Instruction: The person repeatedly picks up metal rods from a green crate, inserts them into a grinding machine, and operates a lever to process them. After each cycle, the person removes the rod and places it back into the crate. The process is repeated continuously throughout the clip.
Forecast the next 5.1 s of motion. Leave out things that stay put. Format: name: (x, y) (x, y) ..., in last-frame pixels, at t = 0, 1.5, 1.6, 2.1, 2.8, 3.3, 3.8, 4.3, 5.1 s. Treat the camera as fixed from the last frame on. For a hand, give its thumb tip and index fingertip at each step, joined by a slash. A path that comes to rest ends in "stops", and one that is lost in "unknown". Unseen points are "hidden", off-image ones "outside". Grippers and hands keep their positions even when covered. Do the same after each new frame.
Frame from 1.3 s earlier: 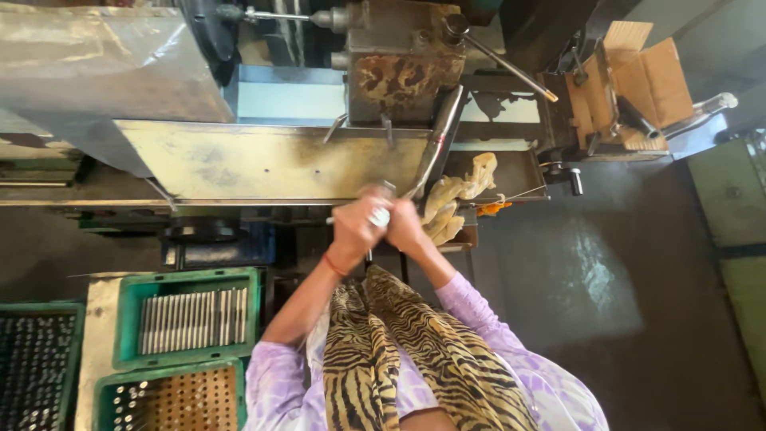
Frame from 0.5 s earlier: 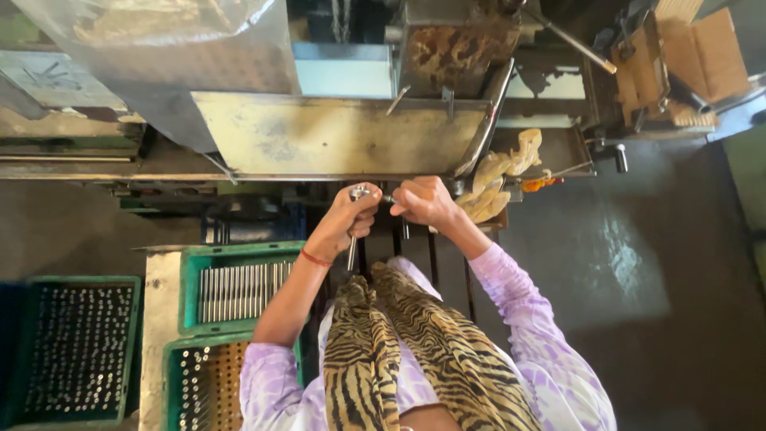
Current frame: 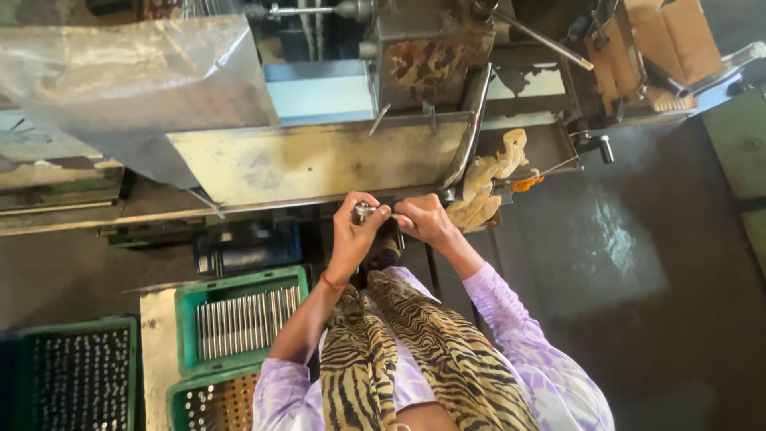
steel lever with brass tip: (542, 38) (530, 50) (531, 49) (530, 50) (552, 45) stops
yellow rag: (488, 182) (488, 182) (488, 182) (488, 182) (488, 182) (484, 182) (542, 131) (477, 178) (481, 171)
steel rod: (361, 221) (308, 38) (303, 25) (299, 12) (295, 11) (295, 11) (295, 11) hidden hidden
steel rod: (304, 11) (288, 40) (291, 36) (291, 27) (307, 87) (270, 224) (246, 265) (235, 265) (259, 237)
ring clamp with screw handle: (364, 211) (278, 27) (276, 20) (269, 14) (270, 11) (270, 11) (270, 11) hidden hidden
ring clamp with screw handle: (274, 11) (266, 32) (264, 28) (261, 26) (281, 61) (246, 205) (210, 251) (200, 254) (261, 236)
left hand: (387, 209)/(377, 206) (289, 7)/(274, 13) (289, 6)/(270, 11) outside/(261, 2) (299, 60)/(299, 73) (261, 197)/(263, 206) (220, 240)/(228, 255) (209, 241)/(217, 257) (277, 224)/(267, 234)
right hand: (396, 219)/(399, 211) (575, 47)/(574, 69) (577, 47)/(575, 67) (570, 58)/(569, 78) (496, 195)/(492, 201) (466, 190)/(494, 154) (573, 126)/(590, 115) (486, 180)/(501, 162) (344, 299)/(336, 302)

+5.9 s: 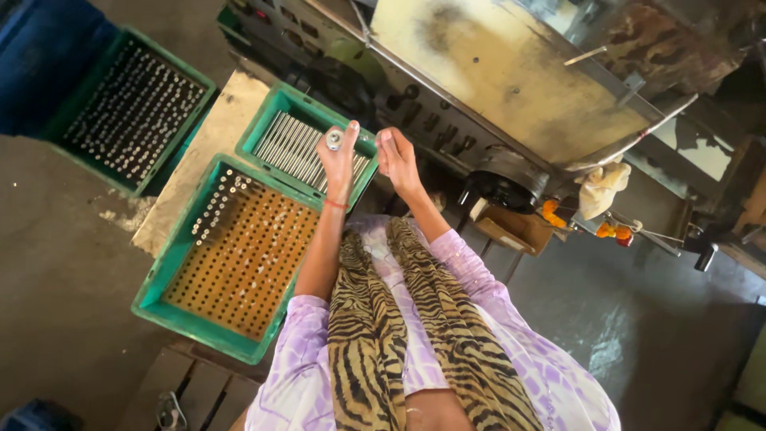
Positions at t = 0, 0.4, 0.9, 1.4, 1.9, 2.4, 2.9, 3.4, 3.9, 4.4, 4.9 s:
steel rod: (334, 140) (323, 147) (346, 161) hidden hidden hidden hidden hidden hidden hidden hidden
steel rod: hidden hidden hidden hidden hidden hidden hidden (234, 184) (221, 185) (415, 165) (430, 180)
ring clamp with screw handle: (336, 140) (326, 146) (365, 90) (448, 175) (443, 180) (437, 188) (440, 195) (420, 185) (421, 187) (424, 155) (434, 176)
left hand: (357, 124)/(347, 147) (343, 124)/(331, 147) (354, 144)/(349, 147) (334, 147)/(339, 137) (337, 142)/(339, 130) (337, 158)/(340, 157) (362, 151)/(365, 146) (241, 179)/(237, 180) (237, 171)/(227, 176) (425, 173)/(427, 145) (445, 189)/(443, 170)
right hand: (378, 131)/(372, 142) (362, 124)/(351, 129) (395, 104)/(394, 97) (465, 189)/(467, 185) (460, 194)/(463, 188) (452, 204)/(456, 198) (453, 210)/(459, 204) (435, 196)/(439, 190) (436, 200)/(439, 192) (445, 170)/(443, 161) (463, 182)/(451, 181)

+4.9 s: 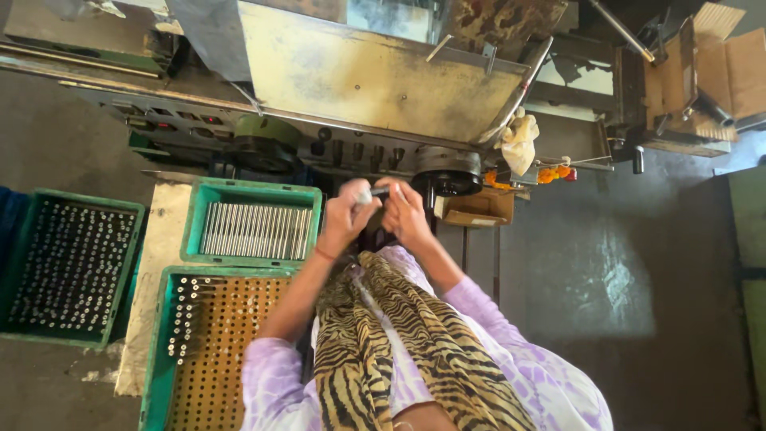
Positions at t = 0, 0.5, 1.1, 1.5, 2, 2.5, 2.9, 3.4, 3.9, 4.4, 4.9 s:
steel lever with brass tip: (622, 29) (622, 29) (622, 29) (622, 29) (622, 29) (603, 25) (594, 31) (600, 22) (598, 22) (612, 1) (608, 8)
steel rod: (360, 199) (345, 217) (378, 172) (396, 159) (451, 72) outside outside outside outside stops
ring clamp with screw handle: (364, 194) (358, 176) (380, 168) (400, 128) (452, 61) outside outside outside outside stops
left hand: (377, 201)/(367, 185) (378, 181)/(371, 181) (403, 167)/(392, 160) (420, 133)/(412, 126) (479, 52)/(472, 48) outside outside outside outside outside outside
right hand: (393, 187)/(383, 191) (386, 189)/(391, 185) (407, 182)/(413, 177) (443, 167)/(443, 163) (490, 97)/(496, 103) (639, 16)/(639, 38) (636, 35)/(628, 56) (646, 31)/(638, 51) (635, 43)/(628, 60) (631, 49)/(643, 47) (527, 167)/(524, 170)

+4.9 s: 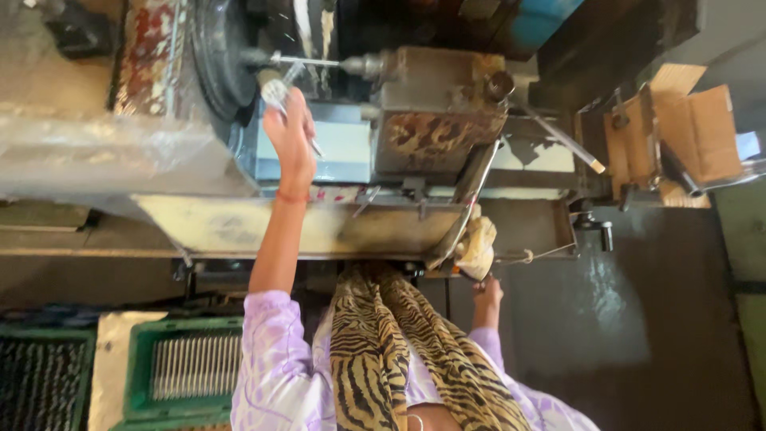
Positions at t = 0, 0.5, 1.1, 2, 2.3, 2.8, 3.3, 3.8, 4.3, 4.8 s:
steel rod: (304, 129) (242, 300) (233, 320) (221, 374) (159, 380) (195, 373) (195, 396) (201, 384) (242, 356) (239, 363)
ring clamp with screw handle: (276, 90) (231, 272) (205, 317) (197, 390) (134, 409) (198, 362) (201, 387) (199, 385) (265, 340) (333, 334)
flat metal snap gauge: (420, 200) (420, 200) (335, 257) (252, 356) (342, 284) (370, 211) (402, 215) stops
left hand: (294, 92)/(296, 106) (249, 264)/(251, 274) (184, 309)/(190, 294) (168, 375)/(169, 364) (103, 405)/(113, 400) (210, 354)/(200, 363) (207, 368)/(212, 391) (207, 356)/(218, 362) (251, 377)/(247, 365) (162, 417)/(163, 418)
right hand: (489, 262)/(487, 263) (513, 222)/(515, 225) (330, 253)/(330, 249) (246, 349)/(254, 345) (350, 280)/(346, 270) (372, 207)/(370, 210) (237, 359)/(245, 364) (206, 381)/(205, 372) (298, 335)/(297, 326) (357, 333)/(358, 325)

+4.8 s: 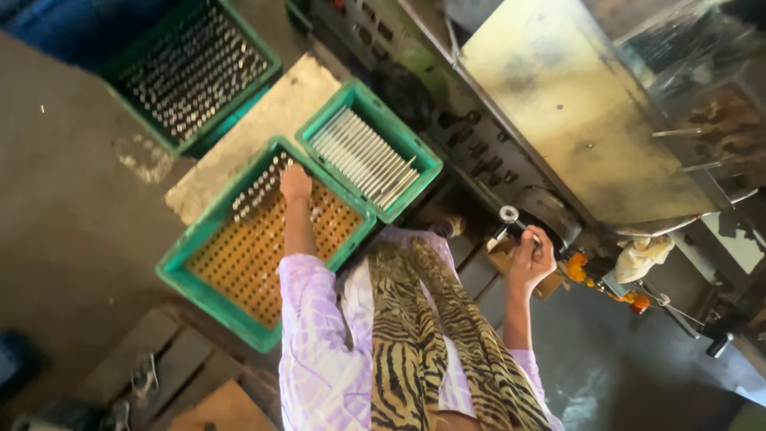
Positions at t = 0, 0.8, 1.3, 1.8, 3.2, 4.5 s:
steel rod: hidden (439, 178) (461, 219) (449, 215) (454, 238) (646, 76)
ring clamp with screw handle: (511, 217) (450, 171) (466, 212) (477, 185) (474, 214) (686, 37)
left hand: (308, 166)/(305, 168) (447, 183)/(454, 161) (469, 232)/(476, 210) (496, 196)/(490, 194) (495, 226)/(485, 226) (711, 36)/(703, 35)
right hand: (527, 233)/(529, 229) (481, 185)/(476, 177) (490, 203)/(483, 222) (504, 208)/(506, 206) (495, 252)/(488, 251) outside

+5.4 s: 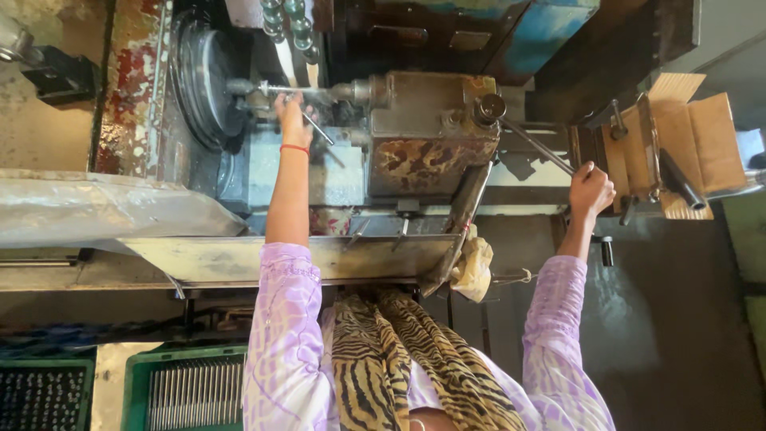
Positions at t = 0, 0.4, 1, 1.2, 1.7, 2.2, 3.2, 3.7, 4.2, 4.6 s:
steel lever with brass tip: (539, 147) (538, 146) (539, 144) (539, 143) (536, 151) (540, 151) (547, 166) stops
steel rod: (294, 90) (296, 101) (299, 100) (302, 102) (284, 96) (283, 99) (309, 172) (226, 313) (213, 373) (201, 414)
steel rod: (315, 126) (314, 117) (313, 94) (314, 97) (296, 88) (297, 89) (284, 106) hidden hidden hidden
ring clamp with screw handle: (291, 103) (289, 96) (283, 84) (285, 86) (264, 86) (263, 86) (249, 104) hidden hidden hidden
ring clamp with screw handle: (263, 89) (268, 87) (270, 89) (272, 88) (252, 98) (252, 98) (266, 156) (229, 304) (190, 376) (204, 422)
flat metal snap gauge: (405, 227) (405, 227) (405, 227) (405, 227) (405, 227) (405, 227) (405, 227) (405, 227) (317, 302) (227, 387)
left hand: (299, 80)/(284, 78) (299, 79)/(286, 75) (304, 78)/(284, 70) (303, 79)/(283, 74) (282, 75)/(257, 73) (277, 70)/(253, 71) (297, 160)/(293, 139) (239, 291)/(246, 297) (179, 355)/(174, 335) (197, 389)/(196, 379)
right hand: (590, 154)/(585, 170) (591, 155)/(585, 170) (595, 150)/(588, 166) (595, 150)/(591, 165) (584, 161)/(579, 177) (577, 172)/(586, 178) (487, 285)/(478, 289) (460, 232)/(461, 232) (318, 304)/(306, 294) (218, 383)/(233, 385)

